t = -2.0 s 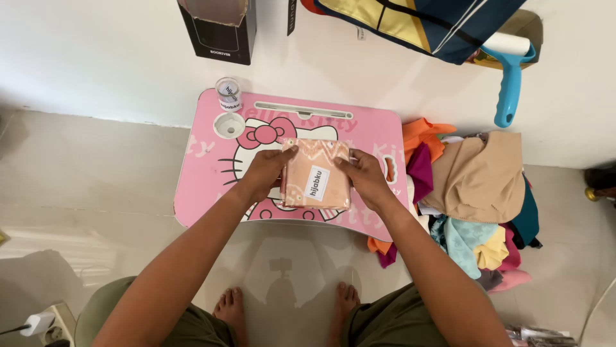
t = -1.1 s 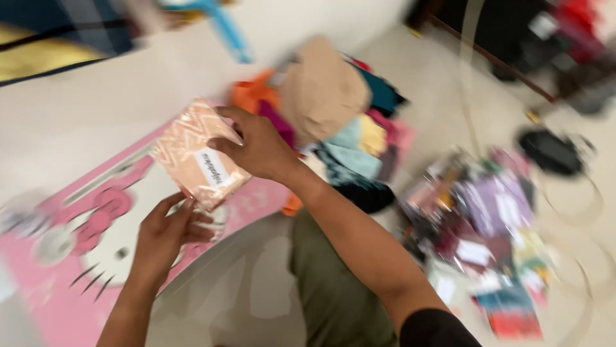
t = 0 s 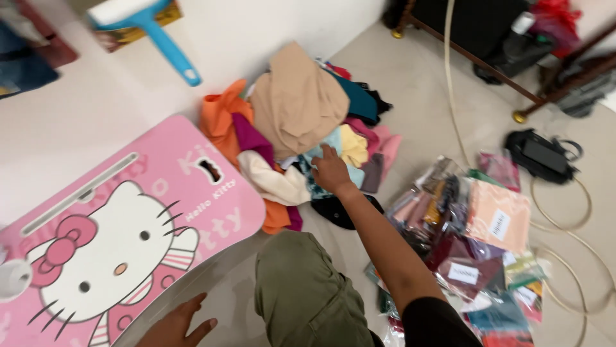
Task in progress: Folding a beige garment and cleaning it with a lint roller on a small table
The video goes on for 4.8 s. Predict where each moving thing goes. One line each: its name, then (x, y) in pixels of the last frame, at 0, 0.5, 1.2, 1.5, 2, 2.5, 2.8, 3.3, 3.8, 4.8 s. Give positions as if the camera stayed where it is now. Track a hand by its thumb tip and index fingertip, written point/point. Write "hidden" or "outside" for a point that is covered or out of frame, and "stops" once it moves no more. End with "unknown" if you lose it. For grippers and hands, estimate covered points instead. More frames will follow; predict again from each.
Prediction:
beige garment: (297, 101) (294, 102) (278, 142) (104, 298) (100, 271) (132, 269) (138, 269) (101, 277) (118, 273) (103, 298)
left hand: (216, 321)/(204, 293) (208, 335)/(193, 304) (197, 313)/(169, 275) (173, 296)/(165, 314) (57, 306)/(63, 312) (67, 311)/(45, 288) (84, 306)/(63, 286) outside outside (56, 286)/(37, 267)
right hand: (313, 170)/(313, 164) (299, 140)/(300, 140) (252, 137)/(240, 134) outside/(1, 335) (74, 95)/(73, 97) (120, 185)/(114, 171) (128, 254)/(113, 249) (104, 299)/(96, 298) (102, 178)/(103, 185) (46, 303)/(18, 284)

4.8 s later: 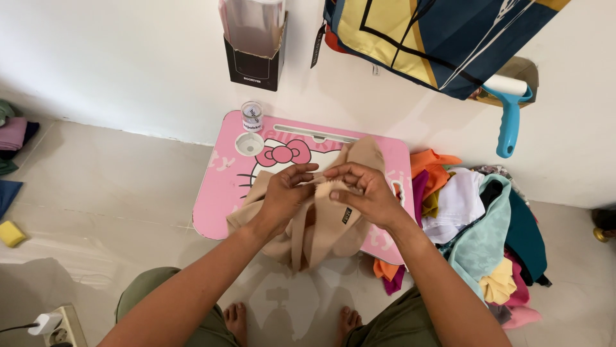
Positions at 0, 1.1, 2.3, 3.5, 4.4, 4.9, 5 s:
beige garment: (313, 214) (312, 218) (315, 219) (314, 222) (375, 199) (328, 194) (328, 195)
left hand: (317, 187)/(316, 167) (313, 197)/(318, 189) (310, 187)/(317, 177) (334, 206)/(328, 202) (274, 185)/(252, 187) (207, 152)/(204, 159) (221, 146)/(215, 157)
right hand: (330, 196)/(328, 173) (332, 192)/(337, 186) (338, 176)/(342, 175) (336, 188)/(339, 183) (609, 118)/(612, 128) (492, 125)/(499, 129) (495, 122)/(500, 129)

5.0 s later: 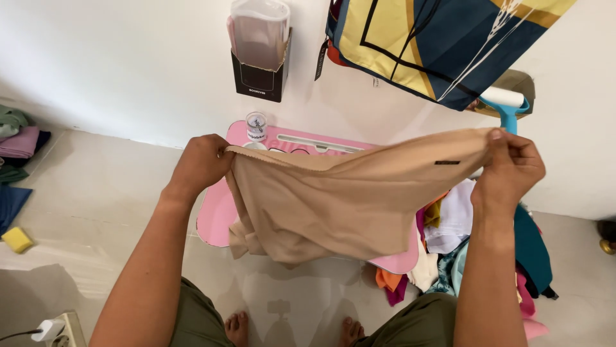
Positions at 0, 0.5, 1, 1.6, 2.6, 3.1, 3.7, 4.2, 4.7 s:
beige garment: (332, 200) (331, 215) (321, 220) (324, 222) (320, 218) (341, 199) (375, 190) (382, 185) (364, 188)
left hand: (227, 153)/(222, 164) (254, 146)/(257, 141) (346, 187)/(347, 162) (348, 198)/(343, 195) (295, 180)/(309, 166) (302, 237)/(301, 241) (341, 251)/(330, 227) (309, 217)/(311, 211) (350, 212)/(345, 198)
right hand: (494, 129)/(499, 136) (493, 134)/(502, 133) (345, 171)/(350, 163) (360, 169)/(367, 162) (349, 204)/(351, 193) (413, 136)/(417, 127) (454, 133)/(464, 121) (475, 135)/(486, 125) (406, 136)/(415, 125)

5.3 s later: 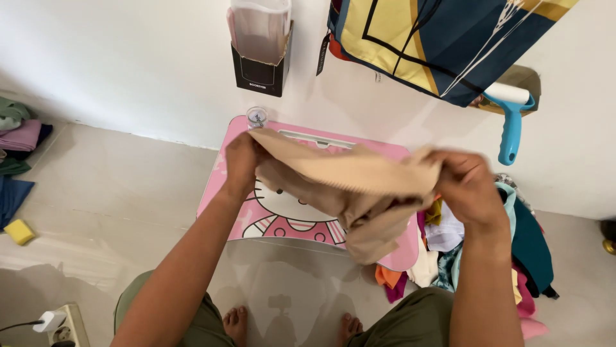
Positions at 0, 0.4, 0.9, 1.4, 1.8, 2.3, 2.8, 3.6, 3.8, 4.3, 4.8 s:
beige garment: (351, 188) (329, 202) (324, 211) (308, 203) (310, 201) (314, 204) (319, 204) (316, 197) stops
left hand: (253, 142)/(257, 145) (257, 138)/(256, 120) (313, 203)/(333, 167) (329, 204)/(336, 177) (354, 214)/(353, 165) (312, 178)/(318, 168) (275, 138)/(275, 139) (326, 184)/(322, 167) (329, 183)/(327, 170) (334, 189)/(340, 179) (340, 197)/(342, 179)
right hand: (430, 183)/(419, 162) (389, 208)/(372, 186) (334, 200)/(333, 189) (336, 191)/(329, 189) (344, 192)/(338, 182) (340, 192)/(339, 159) (370, 174)/(373, 162) (336, 190)/(339, 173) (334, 199)/(336, 174) (336, 191)/(338, 174) (340, 190)/(345, 180)

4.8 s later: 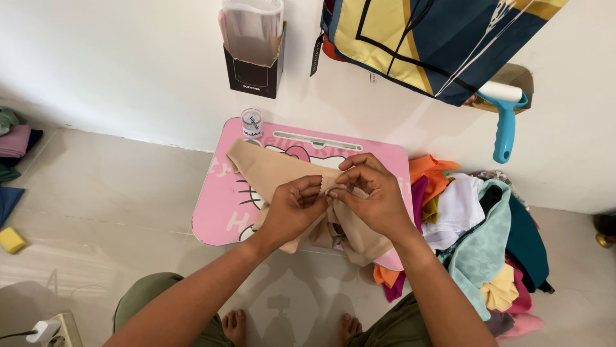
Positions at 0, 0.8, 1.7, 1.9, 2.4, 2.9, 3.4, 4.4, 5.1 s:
left hand: (333, 199)/(336, 181) (329, 199)/(335, 185) (322, 205)/(332, 173) (321, 208)/(331, 168) (328, 199)/(334, 186) (315, 183)/(319, 178) (318, 184)/(318, 182) (322, 195)/(329, 193) (332, 204)/(331, 192)
right hand: (334, 192)/(338, 182) (339, 191)/(336, 189) (333, 195)/(332, 190) (332, 197)/(330, 189) (335, 194)/(335, 192) (334, 193)/(333, 190) (326, 198)/(330, 196) (330, 193)/(332, 191) (331, 187)/(329, 184)

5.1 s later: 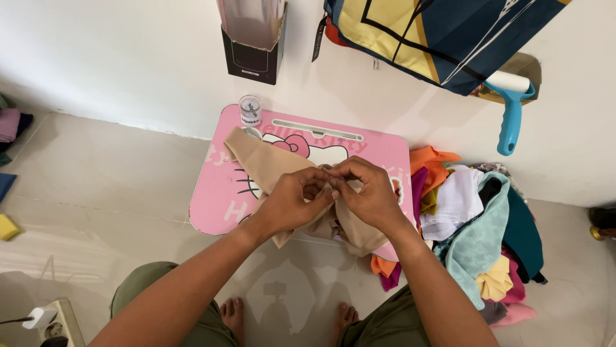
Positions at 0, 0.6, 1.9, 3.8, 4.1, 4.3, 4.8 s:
beige garment: (308, 196) (329, 183) (358, 200) (325, 143) (334, 179) (337, 173) (348, 189)
left hand: (333, 196)/(332, 183) (301, 183)/(297, 167) (265, 170)/(245, 158) outside/(43, 39) (15, 9)/outside outside (50, 76)/(97, 73)
right hand: (332, 179)/(330, 175) (411, 133)/(422, 141) (600, 127)/(585, 137) outside outside outside outside

